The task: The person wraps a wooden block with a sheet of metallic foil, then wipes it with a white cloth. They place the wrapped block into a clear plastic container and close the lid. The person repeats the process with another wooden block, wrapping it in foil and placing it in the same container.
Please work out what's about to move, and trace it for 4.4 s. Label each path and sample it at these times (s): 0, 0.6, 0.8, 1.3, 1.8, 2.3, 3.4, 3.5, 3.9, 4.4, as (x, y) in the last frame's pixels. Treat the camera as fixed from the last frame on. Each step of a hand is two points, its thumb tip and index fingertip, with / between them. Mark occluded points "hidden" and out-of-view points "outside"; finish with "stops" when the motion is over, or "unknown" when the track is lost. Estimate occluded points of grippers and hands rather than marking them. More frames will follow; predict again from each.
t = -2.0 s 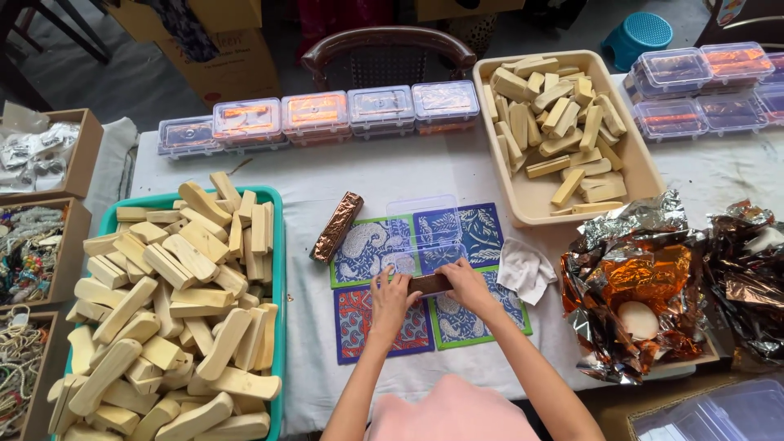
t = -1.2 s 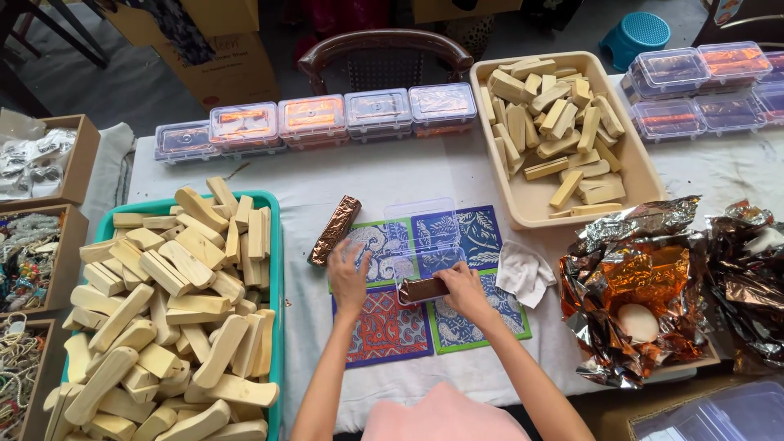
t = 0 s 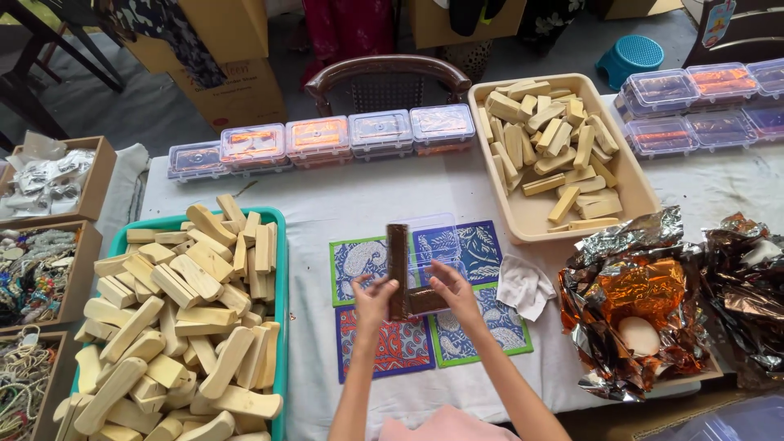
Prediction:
copper foil-wrapped block: (397, 271) (455, 301) (458, 306) (467, 317) (428, 294) (418, 278) (419, 278) (419, 276) (428, 262) (426, 280)
left hand: (392, 282)/(371, 274) (446, 317)/(436, 300) (450, 320)/(442, 303) (398, 317)/(406, 307) (417, 304)/(393, 281) (406, 283)/(399, 274) (402, 274)/(400, 270) (402, 272)/(400, 269) (411, 255)/(409, 250) (403, 274)/(403, 275)
right hand: (432, 280)/(434, 260) (471, 300)/(456, 296) (474, 302)/(458, 299) (481, 311)/(474, 307) (440, 299)/(435, 285) (426, 279)/(421, 266) (431, 276)/(429, 265) (432, 275)/(430, 264) (440, 260)/(439, 251) (433, 270)/(433, 266)

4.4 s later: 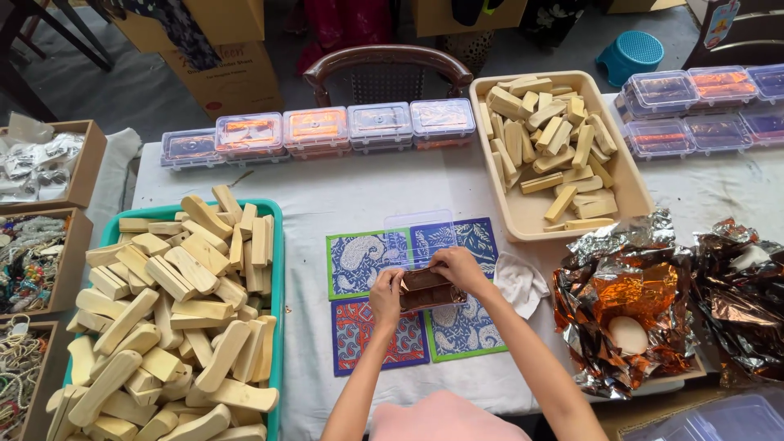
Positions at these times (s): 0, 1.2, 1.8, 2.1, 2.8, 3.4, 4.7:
left hand: (401, 273)/(400, 274) (418, 281)/(418, 270) (418, 279)/(417, 270) (417, 280)/(416, 270) (416, 281)/(415, 272) (394, 287)/(393, 281) (412, 282)/(408, 267)
right hand: (432, 269)/(431, 265) (435, 280)/(428, 267) (455, 278)/(435, 250) (456, 275)/(444, 252) (431, 285)/(428, 264) (424, 290)/(433, 264) (442, 267)/(437, 256)

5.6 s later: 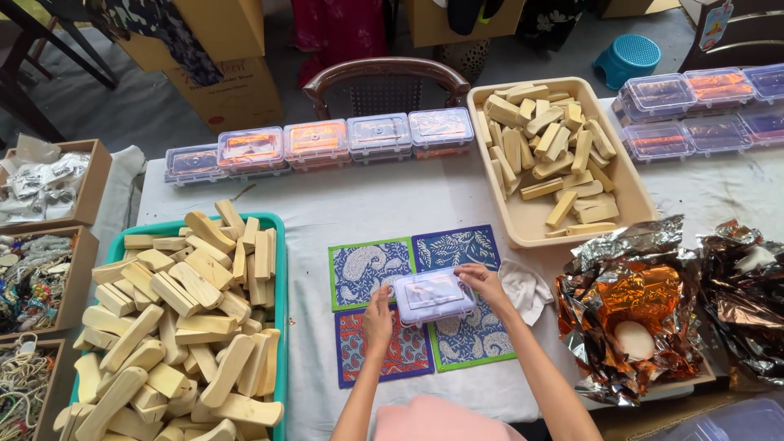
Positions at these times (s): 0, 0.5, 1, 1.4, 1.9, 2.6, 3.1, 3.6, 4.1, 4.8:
clear plastic container with hinged lid: (432, 296) (431, 297) (431, 305) (433, 304) (435, 304) (435, 303) (425, 308) (425, 308) (425, 308) (399, 302)
white cloth: (527, 289) (527, 289) (527, 289) (527, 289) (527, 289) (527, 289) (527, 289) (527, 289) (441, 287) (435, 293)
left hand: (384, 290)/(387, 286) (404, 300)/(396, 283) (425, 333)/(411, 290) (425, 333)/(409, 289) (426, 332)/(410, 291) (422, 330)/(410, 294) (422, 333)/(397, 304) (403, 354)/(380, 329) (401, 356)/(383, 334) (414, 328)/(389, 298)
right hand: (464, 272)/(455, 269) (457, 286)/(458, 263) (447, 326)/(452, 275) (448, 331)/(453, 276) (449, 328)/(453, 276) (449, 325)/(452, 277) (456, 333)/(470, 298) (484, 313)/(502, 291) (471, 284)/(474, 264) (414, 299)/(427, 267)

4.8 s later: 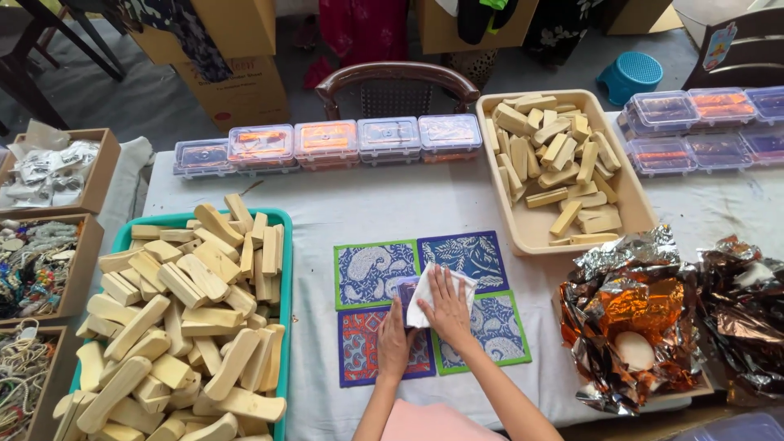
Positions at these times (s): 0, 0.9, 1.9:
clear plastic container with hinged lid: (414, 301) (438, 286) (431, 295)
white cloth: (441, 295) (436, 319) (461, 309)
right hand: (419, 301)/(434, 270) (419, 329)/(419, 299) (440, 318)/(445, 288)

